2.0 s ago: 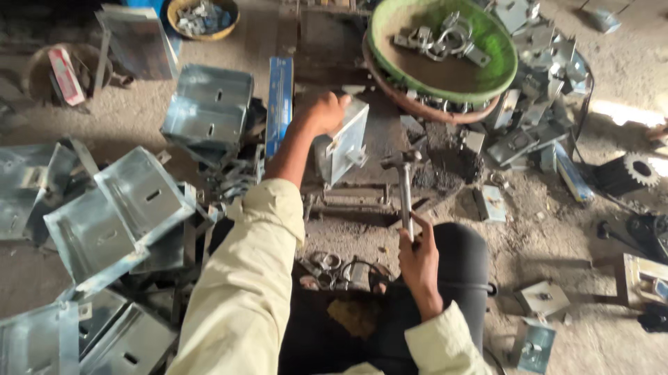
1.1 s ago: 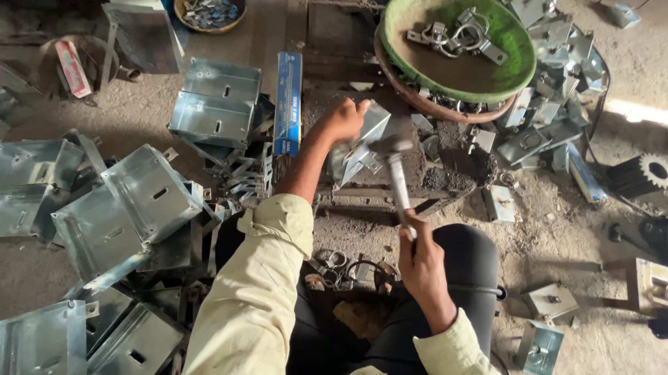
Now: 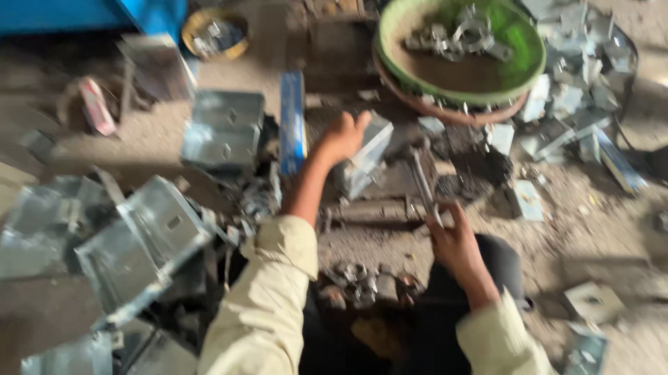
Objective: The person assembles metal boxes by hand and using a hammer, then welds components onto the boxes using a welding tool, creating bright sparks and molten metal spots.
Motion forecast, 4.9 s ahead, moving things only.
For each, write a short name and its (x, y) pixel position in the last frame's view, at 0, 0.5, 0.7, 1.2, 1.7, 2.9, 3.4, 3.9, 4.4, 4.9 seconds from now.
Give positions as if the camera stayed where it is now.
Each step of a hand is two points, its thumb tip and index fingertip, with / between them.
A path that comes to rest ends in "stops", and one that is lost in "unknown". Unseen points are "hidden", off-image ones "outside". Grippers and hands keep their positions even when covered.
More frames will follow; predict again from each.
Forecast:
metal box with ring latch: (365, 156) (354, 147) (358, 146) (367, 160) (368, 162) (361, 160) stops
red and black welding electrode holder: hidden hidden hidden hidden (601, 228) (392, 187) stops
left hand: (367, 114)/(355, 129) (323, 129)/(329, 157) (340, 166)/(356, 170) (364, 161)/(361, 144) (365, 141)/(364, 141) (355, 147)/(356, 142) (357, 147)/(357, 144) (357, 148)/(357, 144) (358, 148)/(359, 143) (358, 145)/(363, 142)
right hand: (429, 220)/(435, 210) (512, 246)/(513, 234) (567, 300)/(559, 305) (537, 297)/(523, 286) (609, 236)/(608, 219) (366, 210)/(400, 189) stops

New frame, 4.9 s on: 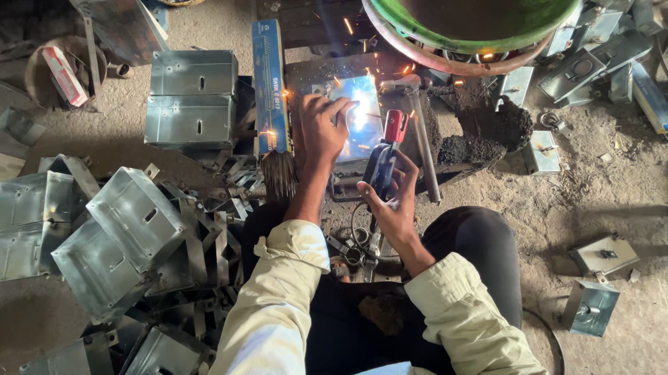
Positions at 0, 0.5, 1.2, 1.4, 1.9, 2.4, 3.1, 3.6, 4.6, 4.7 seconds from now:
metal box with ring latch: (351, 119) (351, 117) (352, 120) (358, 125) (359, 121) (304, 133) (377, 196) (395, 201) (384, 187) (383, 185)
red and black welding electrode holder: (385, 154) (385, 153) (545, 183) (563, 242) hidden hidden hidden hidden hidden hidden
left hand: (348, 103)/(353, 99) (345, 106)/(352, 100) (348, 105)/(343, 99) (346, 121)/(325, 110) (396, 161)/(328, 145) (254, 181)/(304, 163) (318, 238)/(388, 229) (330, 239)/(371, 229) (338, 235)/(376, 213) (337, 235)/(375, 213)
right hand: (359, 185)/(395, 153) (356, 185)/(392, 151) (575, 202)/(545, 177) (586, 262)/(568, 245) (536, 282)/(537, 280) (536, 305)/(536, 286) (375, 302)/(394, 274) (342, 299)/(369, 258) (342, 261)/(370, 227) (339, 265)/(369, 225)

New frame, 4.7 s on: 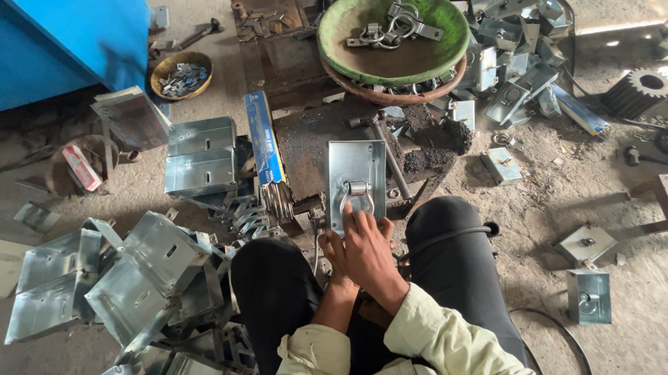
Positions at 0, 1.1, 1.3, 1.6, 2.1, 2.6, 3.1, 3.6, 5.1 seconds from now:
metal box with ring latch: (357, 185) (329, 154) stops
red and black welding electrode holder: hidden (510, 180) (443, 144) (360, 167) (360, 168) (362, 166) (362, 163) (380, 150) (330, 176)
left hand: (327, 228)/(356, 210) (310, 195)/(301, 190) (318, 193)/(324, 202) (298, 190)/(304, 199) (279, 184)/(290, 194) (274, 183)/(286, 193) (274, 184)/(286, 194) (262, 192)/(278, 196) (243, 200)/(264, 198)
right hand: (330, 234)/(347, 200) (529, 182)/(508, 170) (457, 149)/(440, 142) (346, 190)/(371, 165) (343, 189)/(367, 165) (348, 188)/(369, 164) (353, 187)/(370, 162) (368, 181)/(390, 155) (351, 193)/(342, 181)

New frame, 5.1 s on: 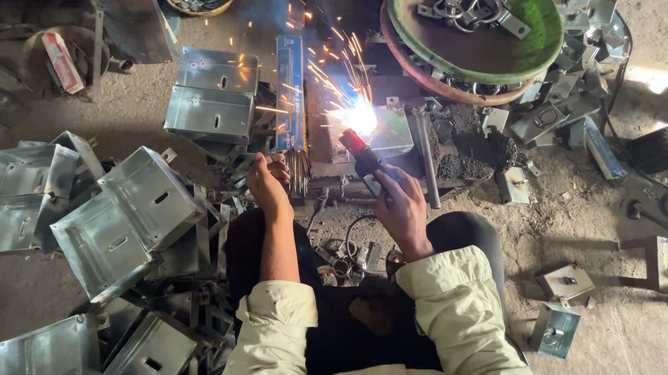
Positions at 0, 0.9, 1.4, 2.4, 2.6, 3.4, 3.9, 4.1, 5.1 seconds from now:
metal box with ring latch: (371, 135) (371, 135) (371, 135) (373, 136) (367, 137) (597, 268) (615, 235) (626, 215) hidden
slotted metal box: (151, 197) (151, 197) (151, 197) (151, 197) (151, 197) (151, 197) (151, 197) (151, 197) (163, 177)
left hand: (256, 155)/(280, 158) (256, 154)/(281, 157) (253, 154)/(277, 155) (343, 165)/(325, 112) (346, 166)/(319, 118) (485, 303)/(485, 261) (261, 232)/(275, 218) (270, 247)/(282, 243) (118, 194)/(125, 195)
right hand: (383, 186)/(379, 170) (388, 186)/(385, 170) (390, 187)/(388, 173) (525, 272)/(510, 279) (531, 269)/(531, 269) (555, 314)/(563, 306) (523, 362)/(528, 355) (639, 325)/(657, 299) (363, 228)/(357, 214)

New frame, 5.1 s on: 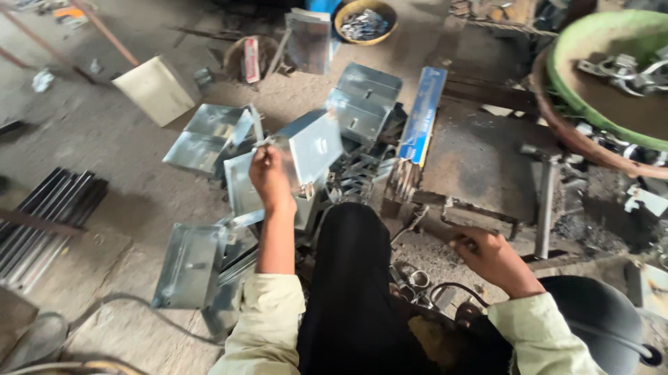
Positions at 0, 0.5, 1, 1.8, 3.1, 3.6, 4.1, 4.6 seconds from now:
slotted metal box: (309, 149) (496, 188) (490, 185) (489, 222) (483, 208) stops
metal ring latch: (607, 69) (607, 69) (607, 69) (607, 69) (528, 214) (491, 204) (478, 212) (479, 221)
left hand: (277, 150)/(280, 152) (474, 217)/(492, 215) (469, 230)/(484, 211) (459, 264)/(463, 269) (523, 245)/(512, 212) (483, 213)/(474, 207) (477, 237)/(477, 221) (459, 256)/(467, 246)
right hand: (455, 247)/(452, 233) (550, 213)/(559, 200) (547, 216)/(556, 204) (633, 110)/(636, 98) (520, 222)/(519, 209) (482, 226)/(484, 215) (473, 220)/(476, 209) (480, 232)/(483, 221)

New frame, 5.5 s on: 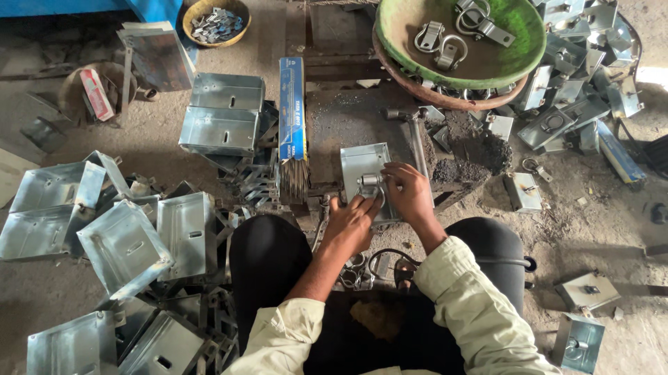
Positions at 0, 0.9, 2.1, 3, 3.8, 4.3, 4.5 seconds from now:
hammer: (417, 148) (433, 230) (531, 236) (370, 173) (402, 147) (398, 153) (398, 153)
slotted metal box: (368, 179) (370, 174) (367, 174) (346, 140) (346, 134) (331, 130) (327, 140)
left hand: (361, 222)/(379, 200) (366, 215)/(380, 206) (383, 183)/(375, 184) (343, 105)/(339, 125) (345, 98)/(340, 115) (310, 116)/(324, 134) (308, 150)/(319, 155)
right hand: (391, 175)/(385, 169) (431, 258)/(424, 247) (478, 249)/(511, 220) (377, 192)/(379, 160) (401, 161)/(397, 144) (438, 162)/(437, 149) (527, 202)/(528, 195)

